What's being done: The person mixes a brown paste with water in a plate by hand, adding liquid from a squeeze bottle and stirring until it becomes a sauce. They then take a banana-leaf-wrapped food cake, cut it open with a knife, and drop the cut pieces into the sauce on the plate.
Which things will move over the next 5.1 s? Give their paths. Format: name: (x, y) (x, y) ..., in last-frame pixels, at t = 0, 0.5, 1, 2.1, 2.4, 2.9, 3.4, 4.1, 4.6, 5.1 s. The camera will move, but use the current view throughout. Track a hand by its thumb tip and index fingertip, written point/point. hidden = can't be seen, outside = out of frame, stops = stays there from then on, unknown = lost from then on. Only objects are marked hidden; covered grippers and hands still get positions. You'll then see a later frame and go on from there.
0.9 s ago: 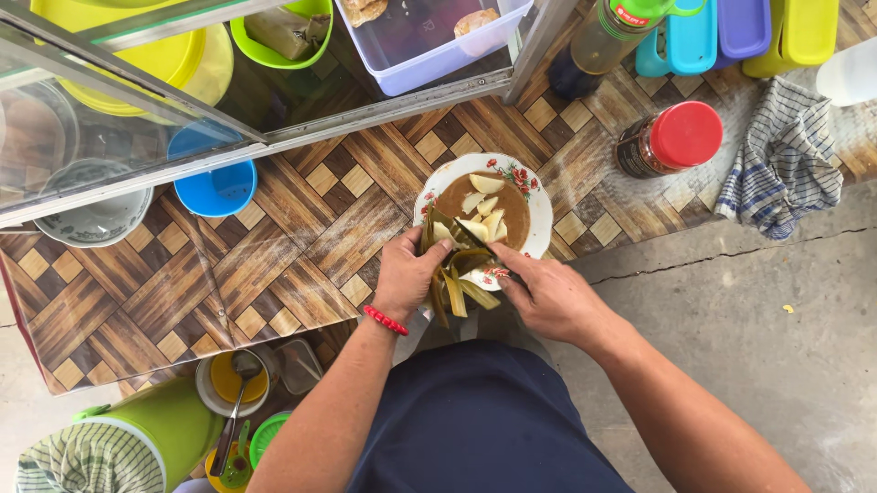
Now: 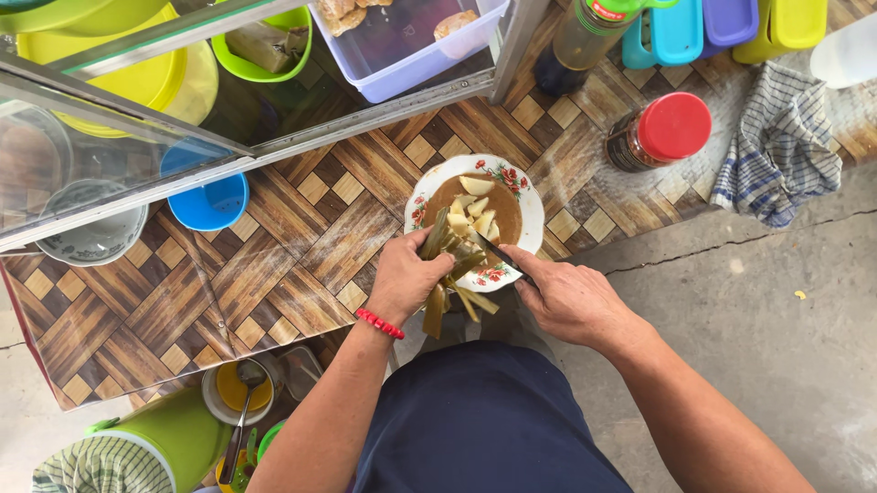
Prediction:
black-handled knife: (499, 253) (513, 229) (525, 213) (522, 204) (533, 208) (592, 339) (647, 322) (654, 327) (632, 302) (609, 254)
opened banana-leaf cake wrapper: (449, 263) (411, 278) (430, 281) (420, 286) (426, 294) (569, 316) (631, 310) hidden hidden hidden
banana-leaf-wrapped rice cake: (265, 44) (265, 44) (265, 44) (265, 44) (265, 44) (265, 44) (265, 44) (265, 44) (298, 94) (329, 140)
left hand: (451, 257)/(451, 233) (408, 266)/(410, 242) (420, 277)/(422, 245) (410, 258)/(416, 255) (412, 266)/(420, 254) (527, 322)/(541, 283) (541, 237)/(516, 233) (406, 200)/(411, 208) outside (288, 6)/(245, 17)
right hand: (523, 286)/(506, 244) (541, 263)/(521, 226) (548, 221)/(552, 205) (502, 218)/(556, 221) (521, 229)/(552, 220) (567, 321)/(568, 311) (636, 287)/(626, 292) (631, 338)/(649, 316) (612, 324)/(623, 295) (598, 285)/(601, 251)

